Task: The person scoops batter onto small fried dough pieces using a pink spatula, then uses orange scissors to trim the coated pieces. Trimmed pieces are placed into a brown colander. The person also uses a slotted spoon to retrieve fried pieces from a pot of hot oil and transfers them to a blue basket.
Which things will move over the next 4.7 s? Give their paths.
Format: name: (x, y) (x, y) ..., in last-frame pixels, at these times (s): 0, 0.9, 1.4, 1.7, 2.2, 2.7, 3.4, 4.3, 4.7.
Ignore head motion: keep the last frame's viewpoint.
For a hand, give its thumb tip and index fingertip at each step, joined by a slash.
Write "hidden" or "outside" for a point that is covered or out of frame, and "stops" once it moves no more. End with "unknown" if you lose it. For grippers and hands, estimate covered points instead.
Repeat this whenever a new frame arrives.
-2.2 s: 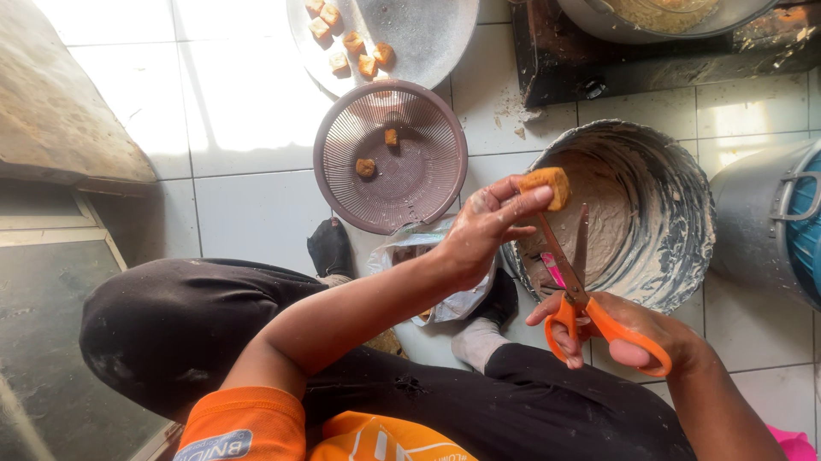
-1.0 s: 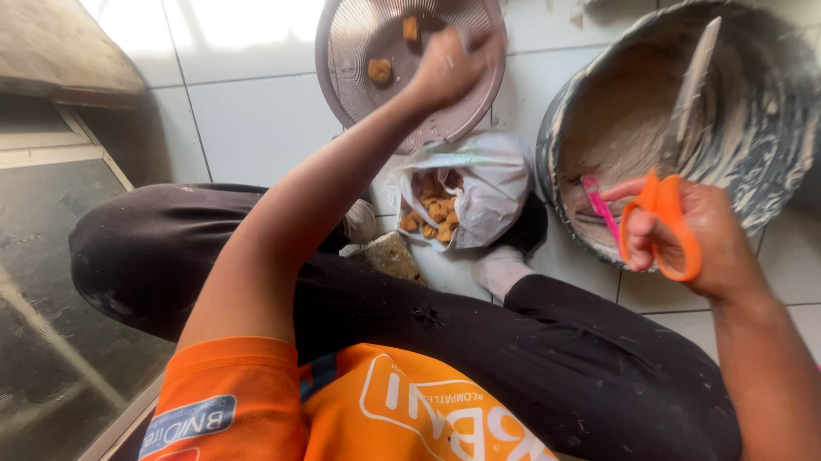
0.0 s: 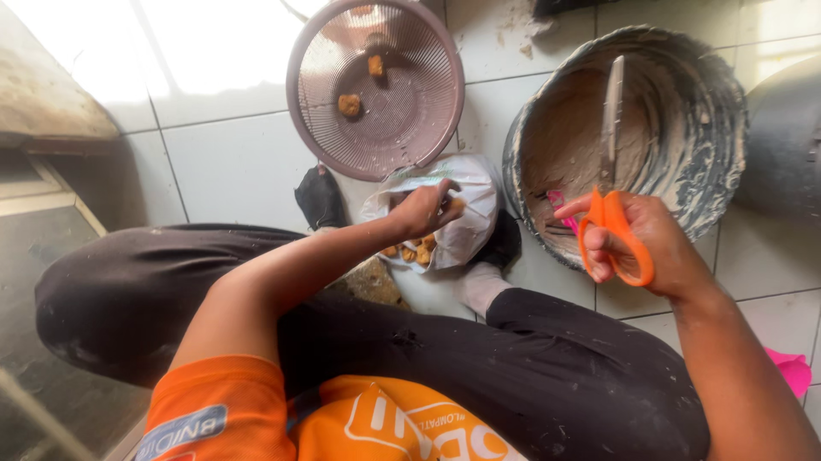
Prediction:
orange-handled scissors: (605, 199) (612, 202) (628, 205) (621, 207) (592, 241) (591, 231) (614, 206) (598, 206) (576, 232)
fried dough cube: (454, 205) (510, 108) (360, 76) stops
fried dough cube: hidden hidden hidden hidden (533, 83) (573, 156) hidden hidden hidden
left hand: (457, 211)/(456, 195) (496, 115)/(501, 105) (431, 233)/(428, 215) (423, 232)/(429, 210) (529, 102)/(543, 86) (564, 177)/(565, 168) (430, 205)/(425, 199) (431, 226)/(429, 214) (522, 88)/(534, 86)
right hand: (590, 234)/(565, 216) (597, 241)/(574, 227) (614, 247)/(589, 230) (605, 245)/(582, 228) (636, 293)/(541, 258) (597, 280)/(550, 254) (600, 253)/(576, 232) (585, 246)/(562, 226) (617, 283)/(531, 248)

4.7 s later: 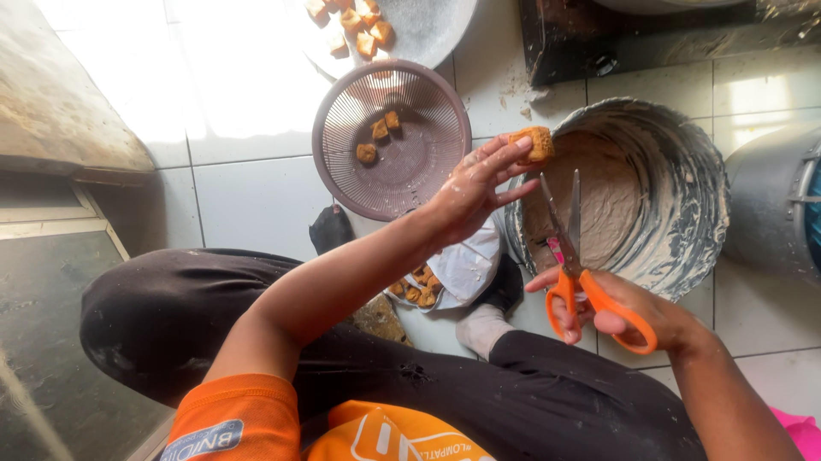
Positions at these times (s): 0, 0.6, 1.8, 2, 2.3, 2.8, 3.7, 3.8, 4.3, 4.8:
orange-handled scissors: (573, 273) (570, 258) (589, 247) (587, 251) (585, 252) (580, 274) (592, 238) (588, 240) stops
fried dough cube: (532, 145) (558, 203) hidden hidden hidden (395, 7) stops
fried dough cube: hidden hidden hidden hidden hidden (539, 146) (434, 48) hidden hidden hidden
left hand: (523, 148)/(534, 146) (558, 220)/(566, 200) (445, 227)/(444, 228) (415, 269)/(410, 263) (433, 275)/(430, 262) (535, 149)/(555, 134) (438, 62)/(419, 53) (437, 64)/(416, 43) (418, 267)/(422, 251) (424, 277)/(418, 263)
right hand: (612, 318)/(532, 289) (558, 293)/(545, 278) (579, 280)/(558, 268) (575, 287)/(557, 273) (572, 289)/(554, 272) (615, 319)/(535, 290) (577, 270)/(558, 258) (573, 271)/(555, 259) (577, 284)/(559, 269) (577, 278)/(558, 263)

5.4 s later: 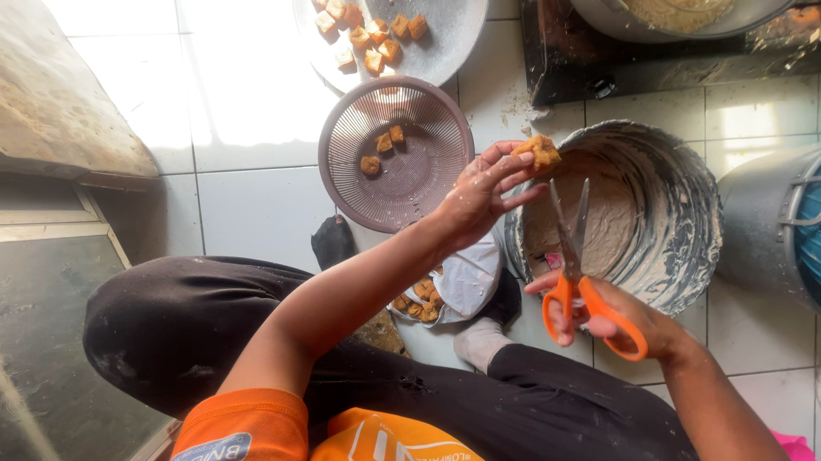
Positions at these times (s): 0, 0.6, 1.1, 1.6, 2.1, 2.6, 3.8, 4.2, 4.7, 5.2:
orange-handled scissors: (573, 278) (587, 271) (611, 263) (599, 264) (584, 295) (583, 294) (600, 268) (599, 261) (597, 270) (594, 307)
fried dough cube: (538, 154) (547, 206) (379, 196) stops
fried dough cube: hidden hidden hidden hidden (546, 173) (579, 237) (394, 178) stops
fried dough cube: hidden hidden hidden hidden hidden hidden hidden hidden (476, 253) (579, 218)
left hand: (526, 161)/(527, 151) (529, 210)/(529, 197) (429, 277)/(438, 275) (441, 302)/(441, 290) (541, 172)/(552, 165) (573, 259)/(573, 243) (437, 313)/(425, 292) (433, 301)/(431, 279) (466, 248)/(463, 253) (557, 224)/(561, 216)
right hand: (600, 317)/(534, 293) (577, 302)/(554, 286) (595, 304)/(575, 282) (589, 299)/(565, 281) (629, 346)/(536, 309) (577, 341)/(552, 315) (579, 302)/(564, 284) (582, 295)/(562, 278) (588, 310)/(556, 285) (655, 356)/(549, 330)

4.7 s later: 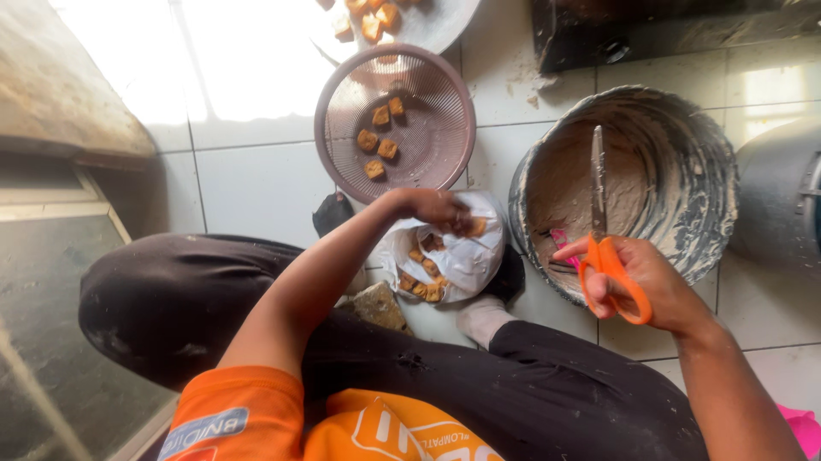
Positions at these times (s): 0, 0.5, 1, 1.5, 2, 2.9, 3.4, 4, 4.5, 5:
orange-handled scissors: (600, 242) (594, 279) (613, 260) (613, 249) (629, 245) (584, 257) (595, 231) (617, 237) (606, 230) (597, 245)
fried dough cube: (475, 227) (565, 178) (428, 141) (382, 131) stops
fried dough cube: hidden hidden hidden hidden hidden (573, 189) (435, 147) (365, 156) stops
left hand: (468, 223)/(464, 229) (557, 193)/(562, 185) (432, 144)/(426, 141) (426, 261)/(426, 256) (466, 269)/(464, 262) (560, 193)/(569, 179) (451, 145)/(435, 135) (423, 281)/(436, 266) (418, 276)/(432, 272) (517, 200)/(526, 190)
right hand: (589, 283)/(558, 258) (656, 329)/(548, 304) (604, 298)/(574, 273) (603, 288)/(576, 267) (624, 292)/(581, 259) (567, 289)/(547, 279) (572, 254)/(559, 237) (592, 264)/(581, 251) (587, 260)/(568, 243) (592, 279)/(553, 255)

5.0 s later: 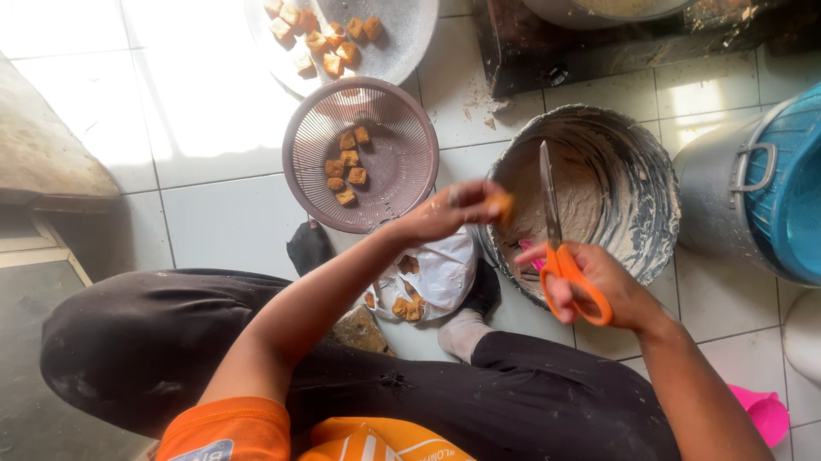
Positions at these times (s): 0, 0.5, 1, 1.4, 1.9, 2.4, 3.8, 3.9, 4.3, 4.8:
orange-handled scissors: (557, 251) (546, 275) (568, 252) (573, 254) (563, 247) (564, 244) (571, 255) (597, 254) (614, 273) (583, 261)
fried dough cube: (500, 207) (510, 174) (409, 142) (394, 138) (376, 133) stops
fried dough cube: hidden hidden hidden hidden hidden hidden (483, 173) (475, 169) (442, 156) (399, 138)
left hand: (483, 215)/(490, 206) (502, 181)/(514, 173) (417, 156)/(394, 141) (391, 302)/(389, 300) (374, 300)/(375, 290) (407, 279)/(414, 272) (481, 176)/(484, 169) (441, 167)/(439, 164) (406, 326)/(408, 328) (420, 322)/(431, 315)
right hand: (554, 282)/(519, 264) (593, 320)/(504, 292) (556, 286)/(536, 269) (562, 294)/(540, 270) (553, 283)/(532, 264) (554, 280)/(532, 259) (568, 292)/(543, 270) (594, 297)/(570, 275) (600, 323)/(582, 299) (574, 298)/(553, 277)

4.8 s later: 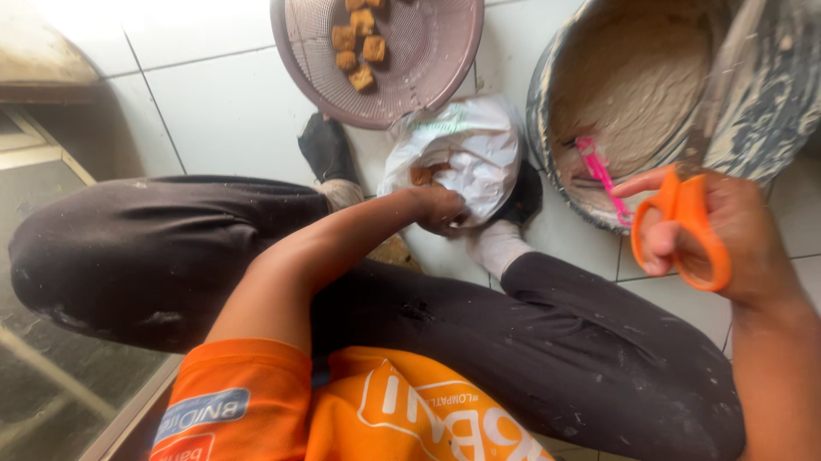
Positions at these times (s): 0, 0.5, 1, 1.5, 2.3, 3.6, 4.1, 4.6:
orange-handled scissors: (684, 179) (625, 217) (636, 184) (650, 161) (625, 220) (630, 168) (641, 196) (623, 191)
fried dough cube: hidden outside (604, 64) (499, 46) (412, 31) stops
fried dough cube: hidden (551, 42) (558, 79) (572, 93) (597, 118) (427, 37) stops
fried dough cube: hidden hidden hidden hidden hidden hidden outside (618, 69)
left hand: (450, 226)/(462, 219) (574, 3)/outside (593, 73)/(614, 5) (449, 9)/(463, 0) (609, 156)/(649, 43) (441, 175)/(444, 171) outside (613, 97)/(631, 25)
right hand: (657, 232)/(629, 197) (653, 291)/(578, 233) (629, 234)/(593, 198) (628, 215)/(601, 184) (649, 262)/(565, 238) (593, 218)/(589, 206) (652, 284)/(570, 205) (630, 248)/(570, 208)

